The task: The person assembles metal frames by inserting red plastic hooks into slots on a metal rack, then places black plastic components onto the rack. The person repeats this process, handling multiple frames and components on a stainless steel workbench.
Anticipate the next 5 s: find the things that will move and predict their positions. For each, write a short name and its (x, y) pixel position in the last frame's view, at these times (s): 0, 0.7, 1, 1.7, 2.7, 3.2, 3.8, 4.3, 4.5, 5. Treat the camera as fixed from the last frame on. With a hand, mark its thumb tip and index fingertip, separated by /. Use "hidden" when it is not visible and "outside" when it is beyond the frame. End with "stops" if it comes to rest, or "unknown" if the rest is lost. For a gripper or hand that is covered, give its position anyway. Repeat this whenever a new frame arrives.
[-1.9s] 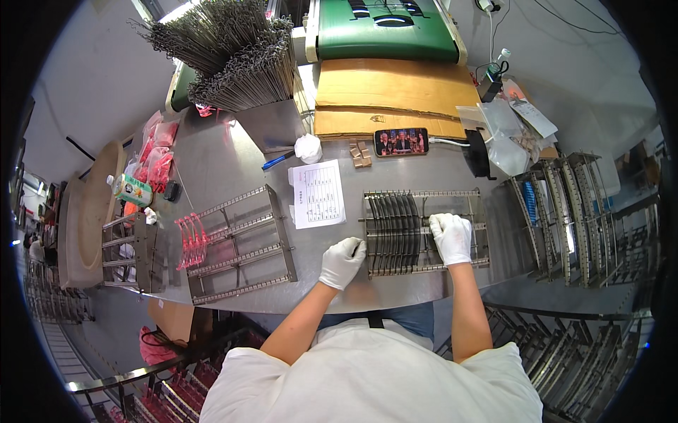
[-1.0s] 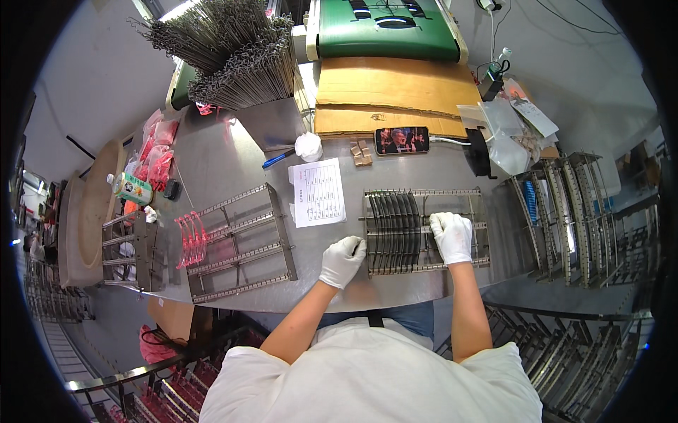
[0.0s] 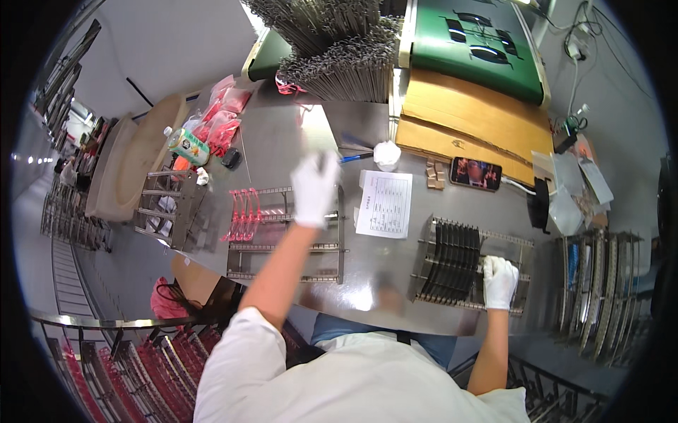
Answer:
pink translucent eyeglass frame: hidden hidden (227, 126) (217, 200) (558, 211) (560, 125) (328, 268) (302, 227) (285, 219) (263, 213)
pink translucent eyeglass frame: hidden hidden (255, 107) (488, 214) (499, 50) outside (223, 261) (173, 264) (179, 252) (203, 241)
pink plastic sprue: hidden hidden (239, 126) (335, 247) (577, 129) (603, 43) (275, 264) (199, 277) (180, 279) (202, 267)
left hand: (333, 154)/(333, 161) (271, 101)/(266, 99) (216, 111)/(216, 119) (174, 192)/(195, 178) (215, 195)/(237, 156) (252, 197)/(269, 193) (288, 273)/(301, 274) (203, 275)/(221, 279) (184, 276)/(202, 275) (207, 265)/(221, 267)
right hand: (487, 260)/(490, 262) (486, 266)/(485, 273) (484, 258)/(484, 262) (484, 268)/(518, 233) (595, 193)/(577, 195) (608, 128)/(594, 106) (355, 280)/(355, 249) (288, 225)/(284, 217) (274, 215)/(274, 208) (255, 202)/(269, 222)

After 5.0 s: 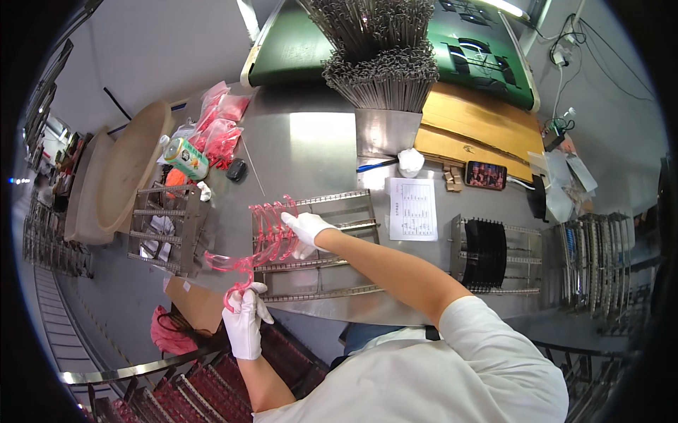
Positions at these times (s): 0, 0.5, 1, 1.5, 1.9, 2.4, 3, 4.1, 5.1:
pink translucent eyeglass frame: (244, 260) (258, 257) (278, 280) (336, 234) (312, 224) (302, 234) stops
pink plastic sprue: (239, 291) (246, 293) (258, 275) (80, 161) hidden hidden hidden hidden hidden
dark tinted visor lens: (476, 73) (476, 73) (476, 73) (476, 73) (476, 73) (476, 73) (488, 105) (548, 260) (502, 259)
dark tinted visor lens: (504, 70) (504, 70) (504, 70) (504, 70) (504, 70) (504, 70) (504, 70) (568, 159) (511, 174)
dark tinted visor lens: (476, 45) (476, 45) (476, 45) (476, 45) (476, 45) (476, 45) (476, 45) (491, 179) (361, 121)
dark tinted visor lens: (458, 58) (458, 58) (458, 58) (458, 58) (458, 58) (458, 58) (458, 58) (488, 321) (295, 325)
black ring-and-cross plastic sprue: (479, 59) (479, 59) (479, 59) (479, 59) (479, 59) (479, 59) (479, 59) (514, 250) (399, 228)
left hand: (248, 288)/(261, 288) (255, 292)/(268, 291) (254, 276)/(271, 269) (109, 220)/(90, 213) (251, 235)/(246, 224) (380, 249)/(384, 233) (406, 268)/(409, 257) (458, 270)/(448, 206) (433, 223)/(435, 172)
right hand: (283, 213)/(295, 234) (294, 223)/(305, 238) (290, 280)/(277, 268) (325, 221)/(322, 212) (306, 222)/(305, 218) (412, 187)/(408, 194) (491, 95)/(485, 97) (530, 290)/(533, 270) (495, 257)/(482, 249)

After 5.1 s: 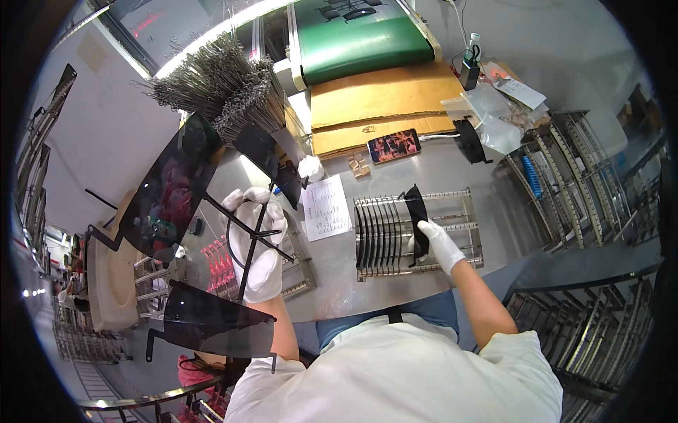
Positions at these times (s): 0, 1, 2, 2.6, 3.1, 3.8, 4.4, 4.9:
dark tinted visor lens: (417, 224) (397, 226) stops
dark tinted visor lens: (270, 161) (367, 247) (413, 226) (403, 226) stops
dark tinted visor lens: (169, 185) (289, 165) (255, 170) (408, 206) (419, 224) (408, 225) stops
dark tinted visor lens: (214, 323) (224, 265) (208, 275) (227, 235) (228, 229) (265, 224) (378, 236) (430, 225)
black ring-and-cross plastic sprue: (255, 235) (313, 259) (289, 251) (292, 292) (293, 279) (319, 281) (314, 314) hidden
left hand: (232, 226)/(233, 188) (307, 279)/(321, 224) (276, 261)/(302, 209) (250, 279)/(327, 283) (252, 263)/(322, 272) (299, 249)/(353, 271) (336, 310)/(318, 323) (143, 259)/(149, 244)
right hand: (418, 224)/(409, 221) (373, 269)/(354, 234) (402, 228)/(420, 200) (414, 244)/(405, 220) (417, 227)/(412, 239) (382, 226)/(396, 183) (382, 257)/(370, 214) (427, 220)/(418, 236)

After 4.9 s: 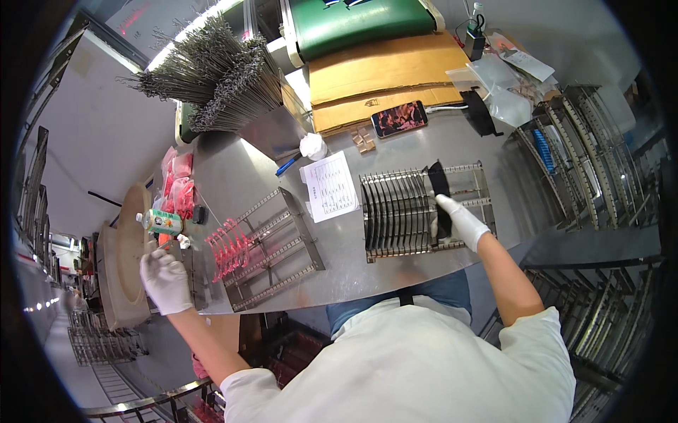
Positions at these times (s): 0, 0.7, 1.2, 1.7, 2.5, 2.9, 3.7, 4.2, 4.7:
left hand: (145, 257)/(149, 241) (316, 206)/(327, 202) (358, 221)/(358, 218) stops
right hand: (437, 195)/(429, 213) (400, 188)/(421, 143) (448, 164)/(456, 149) (446, 168)/(452, 162) stops

